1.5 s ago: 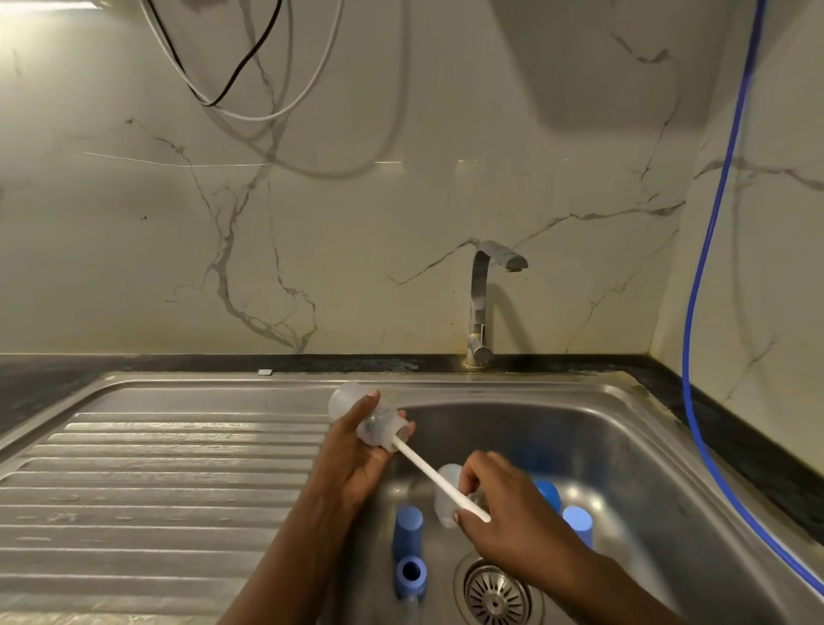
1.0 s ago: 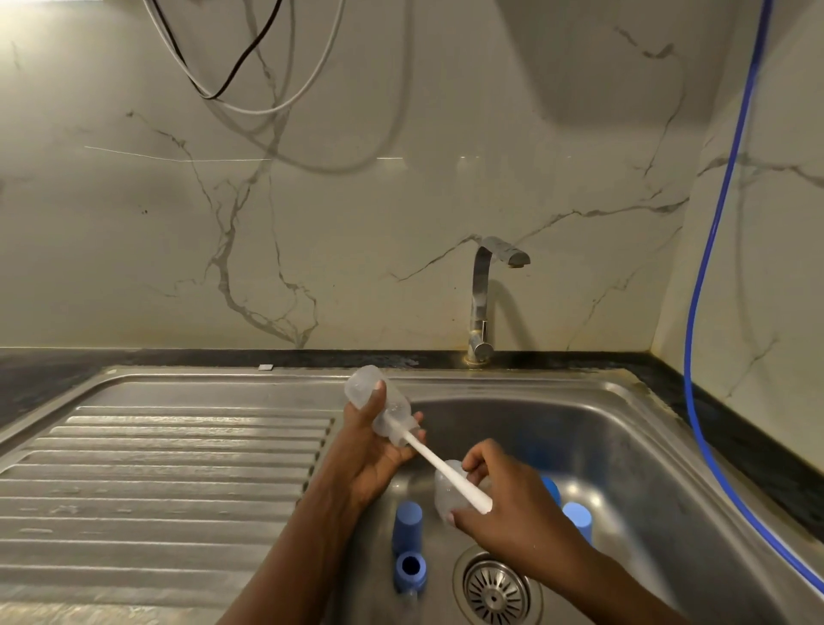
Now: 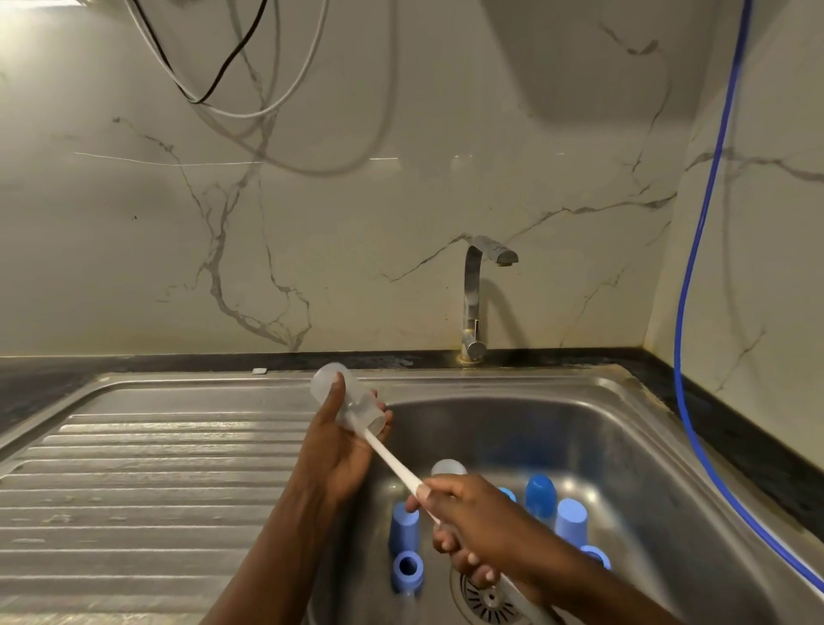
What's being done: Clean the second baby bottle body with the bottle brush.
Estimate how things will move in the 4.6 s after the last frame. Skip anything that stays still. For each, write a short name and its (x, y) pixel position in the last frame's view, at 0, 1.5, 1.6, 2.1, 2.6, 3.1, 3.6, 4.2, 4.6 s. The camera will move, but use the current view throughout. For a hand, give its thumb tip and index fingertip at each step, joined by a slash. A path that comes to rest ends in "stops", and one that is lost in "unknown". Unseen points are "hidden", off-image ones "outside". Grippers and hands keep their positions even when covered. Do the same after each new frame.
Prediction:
clear baby bottle body: (348, 399) (359, 410) (367, 409) (364, 391) (354, 400) (362, 407) (369, 378) (372, 378) (384, 411)
white and gray bottle brush: (416, 487) (433, 485) (445, 480) (430, 475) (422, 492) (444, 479) (439, 460) (460, 484) (466, 472)
left hand: (344, 376)/(369, 390) (351, 377)/(376, 397) (346, 395)/(367, 401) (349, 373)/(374, 388) (332, 378)/(372, 389) (362, 384)/(375, 398) (371, 388)/(364, 375) (372, 385)/(382, 379) (380, 388)/(395, 401)
right hand: (425, 478)/(419, 510) (433, 478)/(437, 505) (439, 476)/(451, 491) (433, 466)/(429, 500) (422, 475)/(405, 518) (441, 474)/(449, 477) (438, 454)/(437, 496) (446, 455)/(441, 502) (463, 469)/(469, 488)

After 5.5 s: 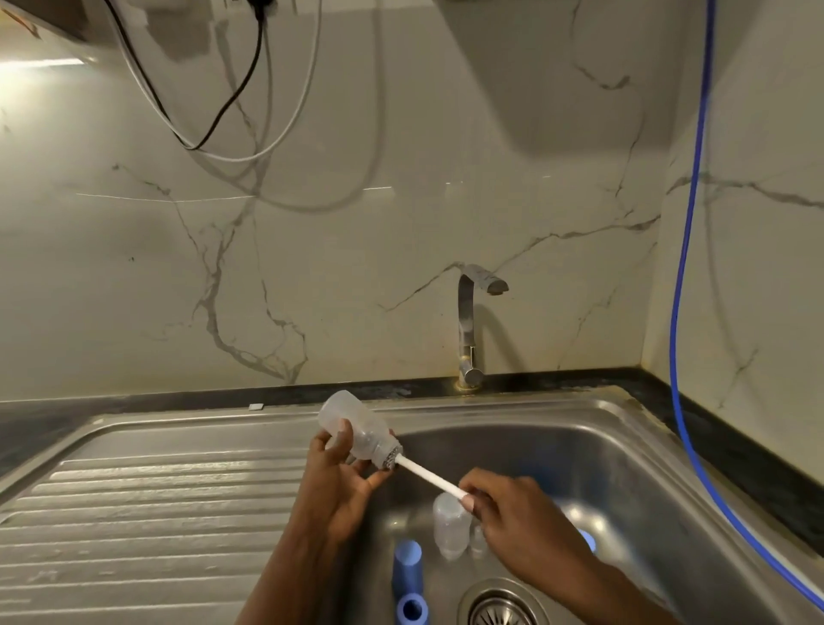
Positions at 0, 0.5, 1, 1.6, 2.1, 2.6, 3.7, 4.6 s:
clear baby bottle body: (358, 429) (354, 421) (361, 424) (366, 432) (356, 430) (364, 432) (345, 417) (362, 416)
white and gray bottle brush: (462, 496) (465, 501) (477, 489) (465, 489) (472, 503) (464, 515) (455, 497) (488, 474)
left hand: (352, 424)/(353, 415) (366, 416)/(372, 422) (380, 424)/(378, 418) (377, 432)/(372, 428) (360, 423)/(376, 423) (369, 432)/(383, 419) (355, 416)/(359, 407) (349, 414)/(373, 414)
right hand: (463, 495)/(464, 503) (454, 505)/(463, 507) (466, 486)/(480, 508) (472, 484)/(473, 497) (460, 506)/(463, 507) (455, 506)/(449, 518) (438, 500)/(461, 520) (476, 468)/(503, 472)

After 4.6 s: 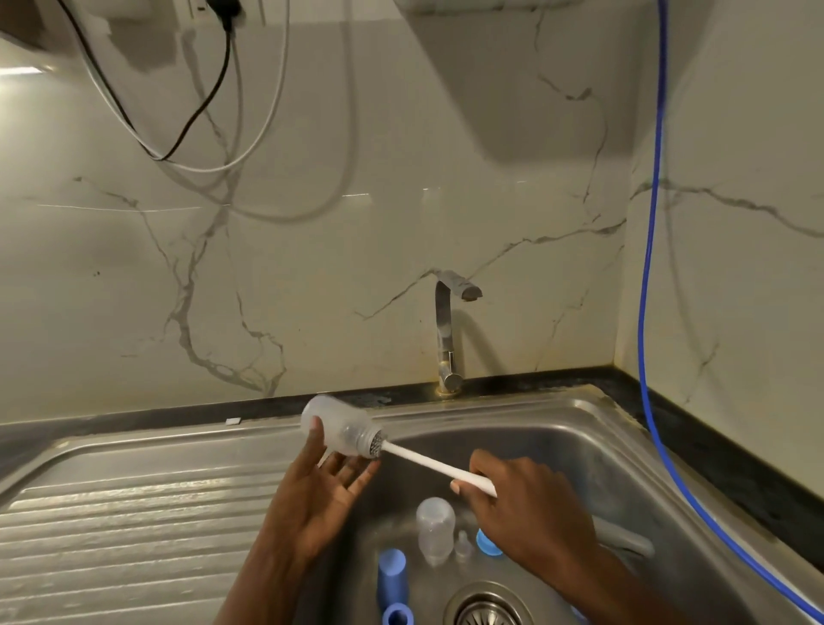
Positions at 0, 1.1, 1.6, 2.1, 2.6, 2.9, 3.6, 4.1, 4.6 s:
clear baby bottle body: (341, 427) (315, 428) (347, 445) (336, 447) (338, 451) (394, 464) (365, 453) (329, 461) (373, 467)
white and gray bottle brush: (467, 478) (454, 527) (453, 494) (434, 528) (425, 535) (447, 503) (441, 511) (423, 548) (446, 506)
left hand: (328, 425)/(353, 424) (307, 432)/(326, 426) (345, 436)/(321, 415) (331, 438)/(318, 429) (335, 439)/(321, 430) (391, 456)/(378, 425) (368, 443)/(366, 428) (326, 447)/(312, 427) (380, 446)/(361, 424)
right hand: (455, 473)/(482, 475) (442, 503)/(454, 556) (450, 496)/(431, 477) (435, 530)/(399, 483) (420, 532)/(395, 482) (444, 505)/(420, 460) (438, 520)/(412, 479) (420, 550)/(394, 511) (443, 509)/(419, 483)

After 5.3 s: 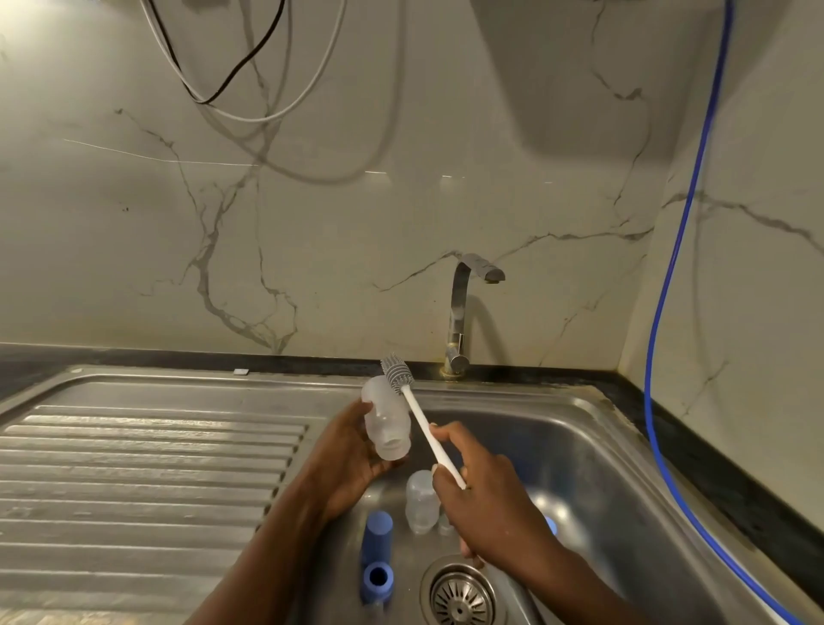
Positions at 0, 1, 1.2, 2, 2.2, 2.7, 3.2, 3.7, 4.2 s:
clear baby bottle body: (386, 417) (383, 419) (391, 427) (374, 413) (364, 413) (386, 417) (336, 411) (381, 425) (325, 411)
white and gray bottle brush: (444, 460) (446, 466) (451, 467) (438, 461) (433, 475) (446, 460) (427, 499) (444, 459) (422, 510)
left hand: (378, 405)/(385, 405) (384, 405)/(387, 390) (388, 415)/(391, 398) (371, 398)/(372, 378) (362, 402)/(350, 379) (389, 403)/(375, 382) (334, 401)/(355, 401) (386, 414)/(386, 414) (321, 397)/(347, 397)
right hand: (436, 462)/(423, 433) (440, 471)/(423, 441) (447, 467)/(428, 441) (432, 462)/(415, 436) (427, 475)/(412, 444) (440, 459)/(424, 432) (421, 500)/(403, 464) (435, 458)/(422, 430) (416, 508)/(396, 472)

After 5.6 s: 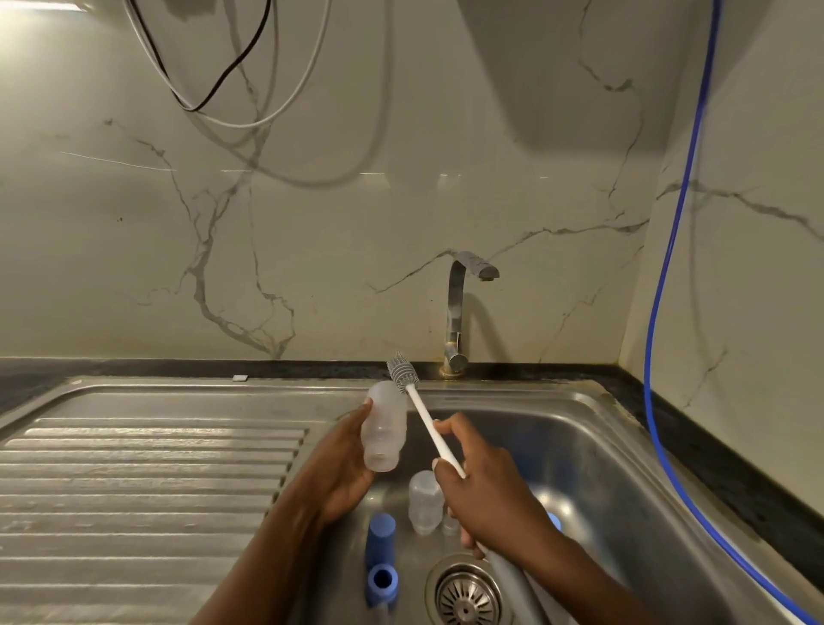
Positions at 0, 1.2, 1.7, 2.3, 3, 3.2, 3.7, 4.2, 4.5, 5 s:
clear baby bottle body: (384, 425) (309, 414) (382, 428) (382, 420) (383, 429) (360, 422) (371, 431) (363, 422) (377, 423) (376, 415)
white and gray bottle brush: (448, 456) (402, 517) (465, 464) (469, 464) (447, 469) (441, 485) (445, 486) (440, 497) (450, 469) (450, 470)
left hand: (372, 404)/(386, 412) (304, 386)/(327, 389) (387, 429)/(385, 399) (392, 440)/(384, 388) (393, 446)/(381, 395) (374, 439)/(364, 394) (380, 451)/(365, 397) (371, 442)/(355, 388) (378, 448)/(374, 391) (384, 437)/(375, 386)
right hand: (437, 453)/(427, 429) (391, 518)/(379, 480) (459, 465)/(441, 435) (465, 467)/(444, 437) (444, 471)/(423, 446) (440, 487)/(419, 457) (442, 486)/(421, 455) (439, 497)/(418, 462) (443, 473)/(427, 445) (444, 471)/(427, 439)

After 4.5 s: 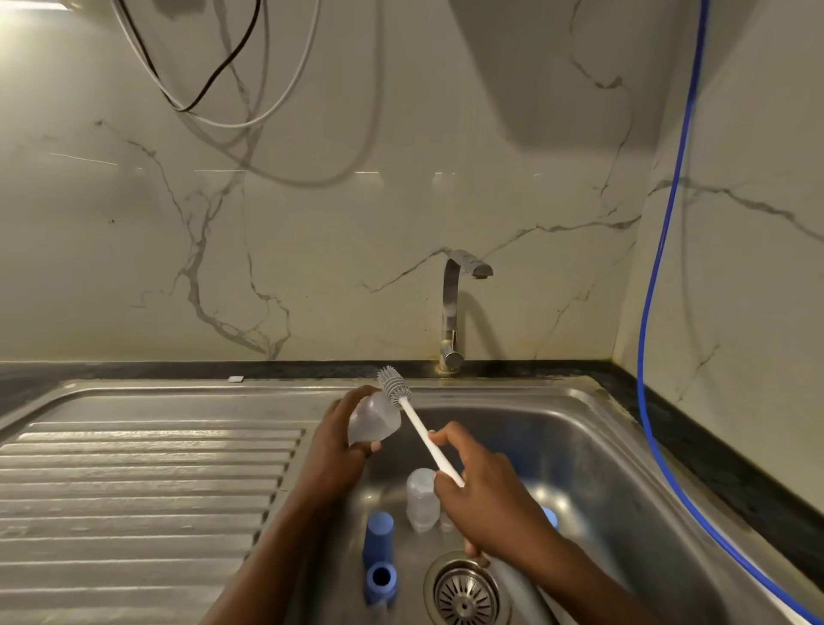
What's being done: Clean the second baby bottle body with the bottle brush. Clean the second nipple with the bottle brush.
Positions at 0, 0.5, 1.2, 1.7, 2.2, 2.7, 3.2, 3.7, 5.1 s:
clear baby bottle body: (373, 421) (372, 414) (363, 421) (373, 433) (401, 433) (403, 558) outside outside outside
white and gray bottle brush: (445, 466) (446, 467) (445, 482) (520, 458) (534, 471) (522, 480) (510, 498) (509, 496) (502, 490)
left hand: (375, 447)/(370, 390) (380, 435)/(370, 385) (376, 438)/(368, 391) (389, 440)/(370, 397) (414, 446)/(401, 399) (415, 581)/(423, 518) outside/(402, 586) outside/(416, 577) (377, 579)/(380, 585)
right hand: (439, 471)/(423, 443) (440, 469)/(423, 437) (446, 485)/(422, 450) (512, 461)/(504, 442) (528, 478)/(525, 474) (513, 489)/(515, 490) (502, 499)/(498, 502) (500, 498)/(497, 501) (495, 494)/(494, 499)

